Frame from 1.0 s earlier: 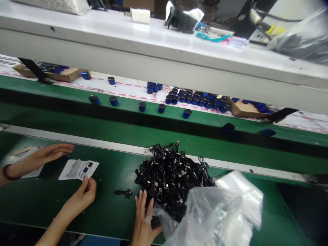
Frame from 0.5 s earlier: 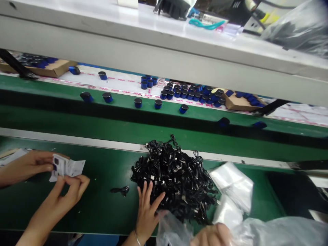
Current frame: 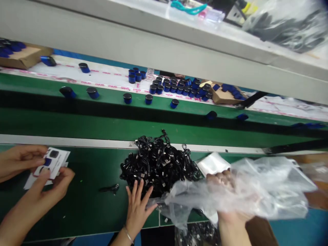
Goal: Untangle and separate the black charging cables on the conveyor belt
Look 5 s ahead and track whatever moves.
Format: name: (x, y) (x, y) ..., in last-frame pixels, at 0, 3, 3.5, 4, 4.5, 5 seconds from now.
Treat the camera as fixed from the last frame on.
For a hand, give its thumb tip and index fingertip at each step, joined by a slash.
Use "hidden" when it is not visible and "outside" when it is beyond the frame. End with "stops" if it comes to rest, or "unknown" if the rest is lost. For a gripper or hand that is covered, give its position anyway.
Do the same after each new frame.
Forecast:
left hand: (152, 199)/(153, 186) (131, 182)/(151, 194) unknown

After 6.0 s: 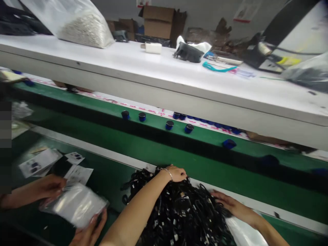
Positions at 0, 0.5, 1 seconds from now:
left hand: (188, 180)/(186, 176) (176, 177)/(175, 175) unknown
right hand: (217, 200)/(209, 192) (214, 191)/(204, 191) (196, 179)/(195, 175)

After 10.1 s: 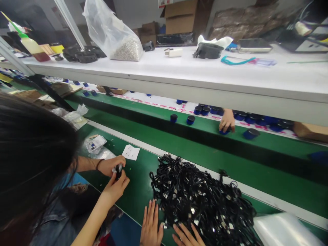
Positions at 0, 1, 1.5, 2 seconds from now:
left hand: (118, 182)/(126, 176) (122, 177)/(128, 168) (131, 178)/(134, 167) (134, 192)/(136, 183)

